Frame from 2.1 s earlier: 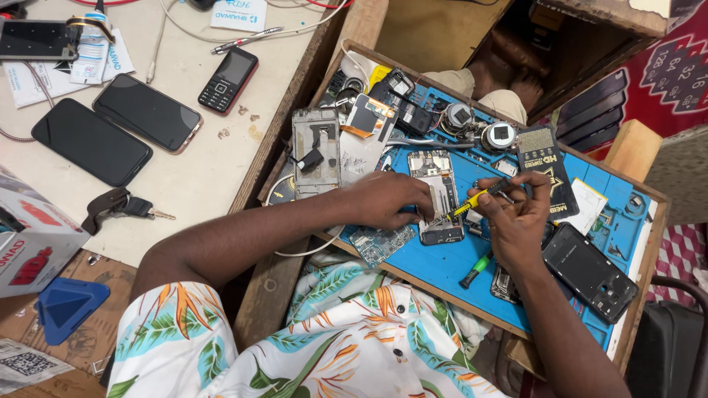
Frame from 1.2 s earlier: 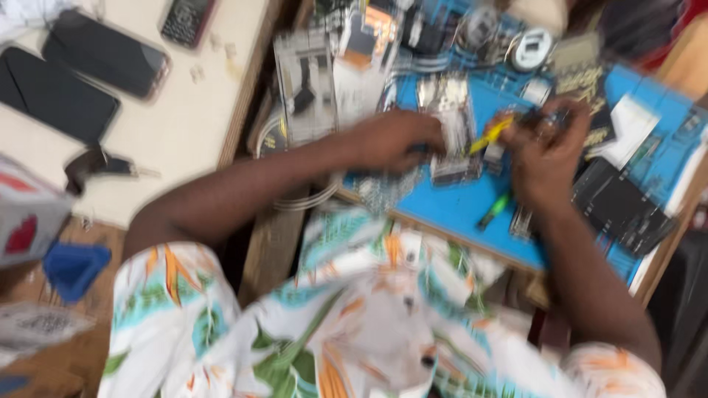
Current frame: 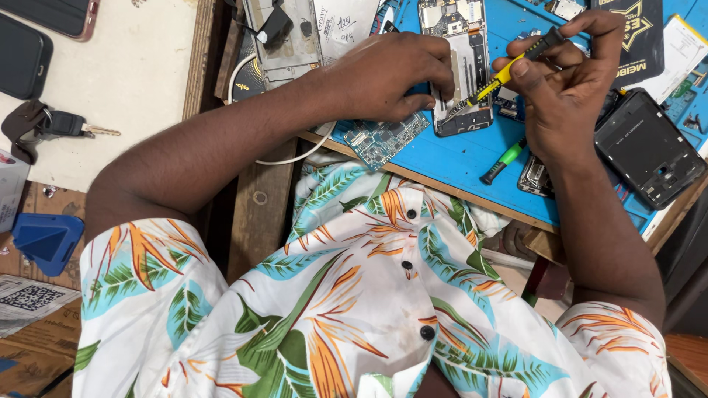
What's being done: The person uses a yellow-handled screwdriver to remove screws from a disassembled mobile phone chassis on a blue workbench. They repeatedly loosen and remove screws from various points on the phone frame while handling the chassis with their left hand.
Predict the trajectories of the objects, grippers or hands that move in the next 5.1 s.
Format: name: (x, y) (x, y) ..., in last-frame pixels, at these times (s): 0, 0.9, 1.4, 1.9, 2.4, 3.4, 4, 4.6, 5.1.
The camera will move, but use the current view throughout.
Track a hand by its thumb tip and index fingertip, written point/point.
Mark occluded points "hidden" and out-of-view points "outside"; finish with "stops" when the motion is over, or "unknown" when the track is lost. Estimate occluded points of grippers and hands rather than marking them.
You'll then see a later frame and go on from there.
yellow-handled screwdriver: (508, 73) (504, 75) (501, 74) (511, 60) (531, 55) (542, 54) (550, 65) (550, 74) (550, 73)
left hand: (429, 109)/(444, 98) (429, 108)/(442, 101) (427, 109)/(440, 104) (429, 133)/(440, 98) (451, 115)/(445, 103) (454, 116)/(442, 96) (458, 118)/(444, 99) (455, 118)/(440, 95) (455, 113)/(444, 96)
right hand: (521, 66)/(568, 38) (516, 62)/(562, 40) (514, 58)/(561, 41) (527, 48)/(575, 33) (559, 39)/(606, 18) (571, 41)/(622, 26) (579, 54)/(616, 60) (574, 69)/(614, 68) (576, 70)/(614, 69)

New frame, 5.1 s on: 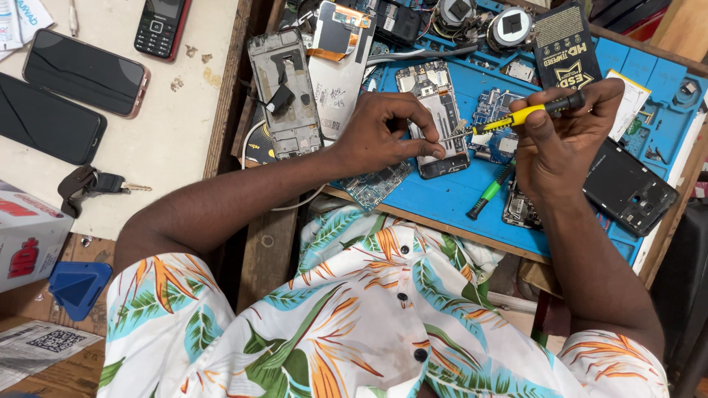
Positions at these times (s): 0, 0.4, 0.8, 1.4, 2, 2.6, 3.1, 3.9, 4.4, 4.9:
yellow-handled screwdriver: (520, 116) (520, 117) (525, 117) (526, 114) (525, 114) (523, 117) (517, 117) (512, 121) (514, 118) (537, 109)
left hand: (441, 153)/(431, 140) (440, 150)/(427, 138) (441, 148)/(427, 137) (441, 146)/(426, 137) (439, 144)/(427, 135) (442, 138)/(429, 127) (441, 138)/(429, 128) (443, 142)/(430, 130) (441, 146)/(430, 129) (416, 118)/(425, 105)
right hand: (539, 112)/(574, 109) (537, 112)/(573, 112) (543, 114)/(580, 110) (547, 106)/(579, 109) (542, 113)/(580, 113) (531, 119)/(602, 118) (502, 129)/(579, 118) (498, 132)/(575, 118) (503, 126)/(579, 108) (525, 122)/(601, 102)

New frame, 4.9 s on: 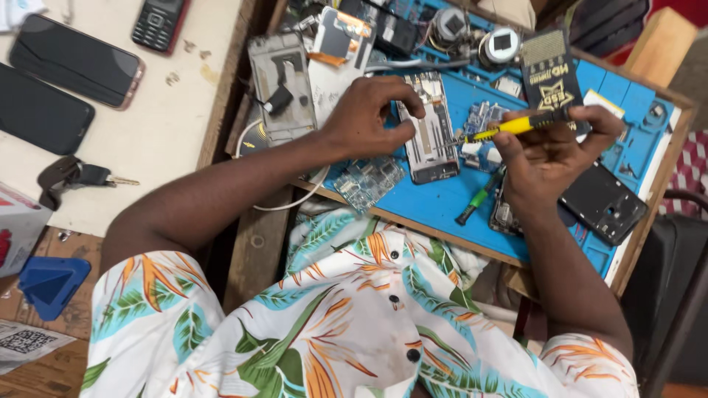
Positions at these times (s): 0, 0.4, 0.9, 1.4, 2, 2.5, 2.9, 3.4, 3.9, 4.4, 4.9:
yellow-handled screwdriver: (514, 125) (475, 133) (458, 141) (457, 141) (447, 156) (436, 164) (427, 169) stops
left hand: (404, 127)/(412, 116) (410, 159)/(413, 153) (408, 160)/(411, 156) (409, 160)/(411, 158) (407, 162)/(408, 160) (411, 163)/(415, 155) stops
right hand: (504, 136)/(571, 122) (467, 148)/(518, 117) (453, 151)/(494, 124) (452, 152)/(494, 123) (439, 171)/(475, 143) (432, 179)/(461, 161) (425, 183)/(442, 169) (434, 169)/(454, 154) (422, 176)/(441, 164) stops

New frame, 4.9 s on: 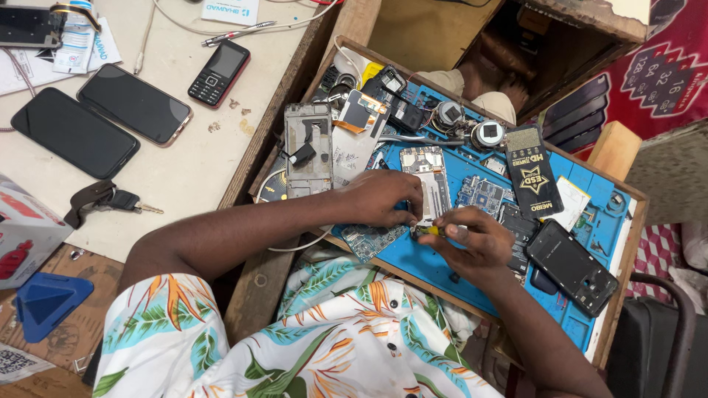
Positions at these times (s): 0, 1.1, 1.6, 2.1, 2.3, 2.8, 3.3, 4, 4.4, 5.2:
yellow-handled screwdriver: (434, 230) (422, 231) (432, 218) (428, 225) (426, 228) (430, 225) (433, 222) (438, 222) (475, 204) (488, 203)
right hand: (424, 240)/(445, 225) (418, 242)/(434, 231) (426, 229)/(446, 215) (433, 233)/(439, 220) (431, 231)/(435, 224) (420, 234)/(445, 222) (427, 232)/(450, 219) (431, 231)/(457, 217) (469, 210)/(509, 192) (481, 212)/(523, 195)

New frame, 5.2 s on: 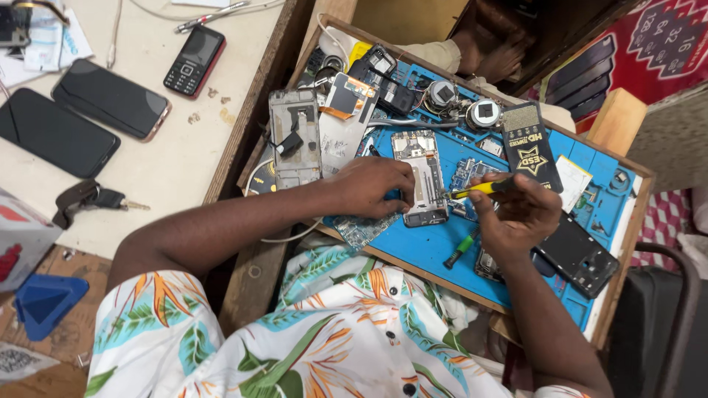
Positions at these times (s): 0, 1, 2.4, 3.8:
yellow-handled screwdriver: (483, 188) (508, 174) (523, 208) (478, 212)
opened phone chassis: (420, 177) (422, 189) (422, 195) (433, 182)
left hand: (404, 214)/(406, 208) (399, 226)/(404, 217) (404, 238)/(415, 216) (408, 202)/(412, 191)
right hand: (477, 196)/(520, 179) (503, 177)/(542, 167) (509, 210)/(555, 206) (473, 215)/(516, 211)

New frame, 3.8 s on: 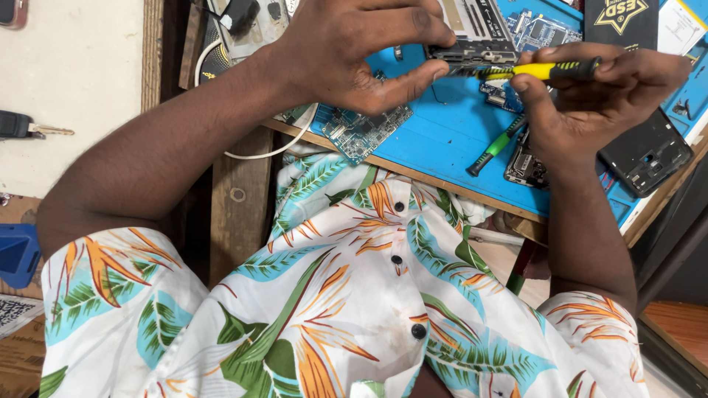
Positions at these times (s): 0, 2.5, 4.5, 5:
yellow-handled screwdriver: (533, 71) (563, 102) (546, 108) (452, 132)
opened phone chassis: (470, 24) hidden (444, 57) (453, 64)
loose blue-green circuit board: (363, 125) (363, 125) (391, 90) (390, 86)
right hand: (522, 75)/(604, 67) (572, 91)/(584, 74) (542, 109)/(601, 85) (441, 149)/(498, 125)

